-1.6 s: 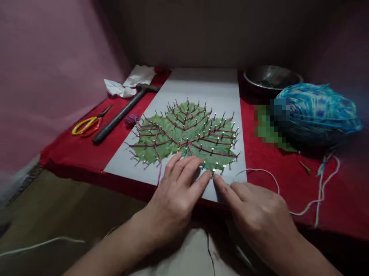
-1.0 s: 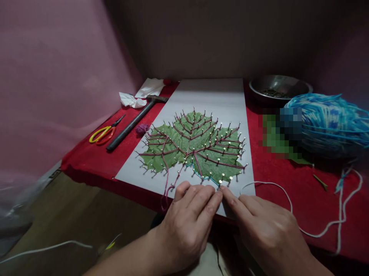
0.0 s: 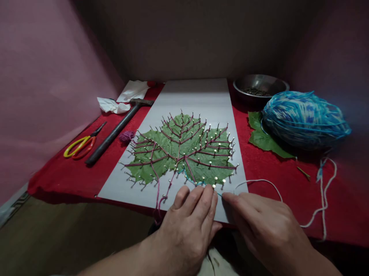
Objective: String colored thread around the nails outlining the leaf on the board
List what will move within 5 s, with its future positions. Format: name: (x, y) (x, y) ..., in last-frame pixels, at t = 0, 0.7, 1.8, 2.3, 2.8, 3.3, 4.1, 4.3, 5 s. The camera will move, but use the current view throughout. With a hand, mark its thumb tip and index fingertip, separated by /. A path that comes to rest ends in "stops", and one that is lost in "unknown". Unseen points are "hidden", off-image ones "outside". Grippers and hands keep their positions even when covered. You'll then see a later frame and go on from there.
blue and white yarn strand: (254, 180) (203, 185) (250, 178) (253, 177) (252, 176) (256, 177) (264, 179) stops
left hand: (218, 220)/(218, 195) (214, 221)/(218, 198) (209, 225)/(220, 203) (222, 231)/(227, 202) (210, 224)/(218, 209) (212, 178)/(215, 178) (218, 178)/(209, 180) stops
right hand: (235, 206)/(224, 201) (222, 172)/(220, 174) (233, 203)/(221, 190) (241, 197)/(234, 195) (242, 200)/(231, 194) (246, 198)/(233, 196) (236, 182)/(232, 183) (230, 180)/(226, 180) (227, 179)/(222, 177)

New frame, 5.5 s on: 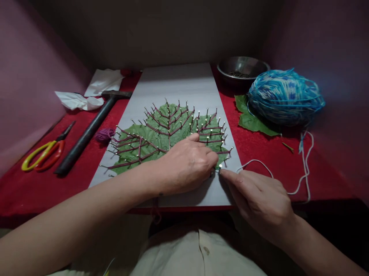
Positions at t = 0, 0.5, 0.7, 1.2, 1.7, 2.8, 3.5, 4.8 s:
blue and white yarn strand: (252, 160) (253, 160) (253, 160) (230, 166) (225, 159) (228, 158) (228, 155) (228, 155)
left hand: (213, 165)/(204, 169) (211, 166)/(207, 168) (213, 165)/(214, 167) (214, 166)/(214, 169) (213, 164)/(212, 169) (216, 167)/(225, 162) stops
right hand: (234, 182)/(222, 174) (236, 183)/(225, 177) (236, 182)/(224, 178) (239, 161)/(238, 162) (229, 152)/(229, 156) (233, 157)/(232, 161) (234, 154)/(235, 157) (245, 160)/(233, 149)

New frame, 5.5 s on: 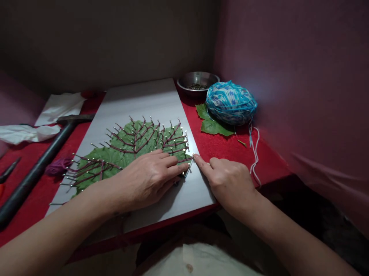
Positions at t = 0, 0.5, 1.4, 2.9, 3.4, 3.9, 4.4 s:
blue and white yarn strand: (191, 161) (191, 162) (215, 156) (273, 178) (308, 198) (262, 206) (225, 182)
left hand: (178, 176)/(188, 172) (175, 169)/(190, 170) (192, 153)/(190, 158) (193, 153)/(194, 156) (192, 152)/(190, 156) stops
right hand: (207, 167)/(196, 156) (211, 164)/(194, 157) (225, 158)/(216, 157) unknown

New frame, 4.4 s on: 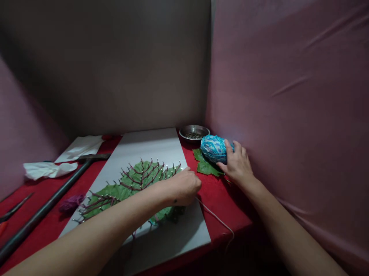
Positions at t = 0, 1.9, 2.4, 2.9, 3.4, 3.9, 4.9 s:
blue and white yarn ball: (217, 150) hidden (245, 133) (237, 136) (230, 137) (215, 155) (215, 155)

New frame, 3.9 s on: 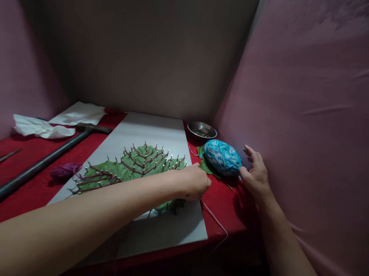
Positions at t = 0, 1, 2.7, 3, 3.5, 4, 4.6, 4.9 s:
blue and white yarn strand: (217, 221) (217, 220) (203, 201) (219, 215) (227, 237) (221, 226) (221, 225) (221, 223)
right hand: (243, 167)/(245, 146) (223, 156)/(224, 141) (206, 202)/(202, 203) (207, 192)/(210, 195) (204, 192)/(203, 195) (205, 196)/(199, 193) (206, 196)/(204, 195) (205, 205)/(205, 200)

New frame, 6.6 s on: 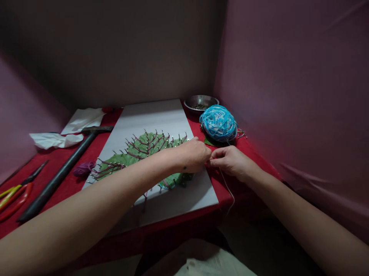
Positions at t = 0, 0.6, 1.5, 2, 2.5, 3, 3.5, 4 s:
blue and white yarn strand: (225, 185) (225, 180) (222, 180) (221, 176) (220, 180) stops
left hand: (201, 161)/(199, 166) (182, 159)/(184, 160) (177, 162)/(175, 169) (179, 164)/(179, 169) (181, 167)/(188, 164) (183, 168)/(188, 164) (183, 169)/(190, 166) (187, 170)/(192, 166)
right hand: (207, 164)/(211, 163) (201, 154)/(200, 155) (188, 152)/(188, 156) (197, 156)/(197, 160) (195, 157)/(197, 158) (195, 158)/(196, 157) (200, 159)/(191, 161) (200, 159)/(193, 165)

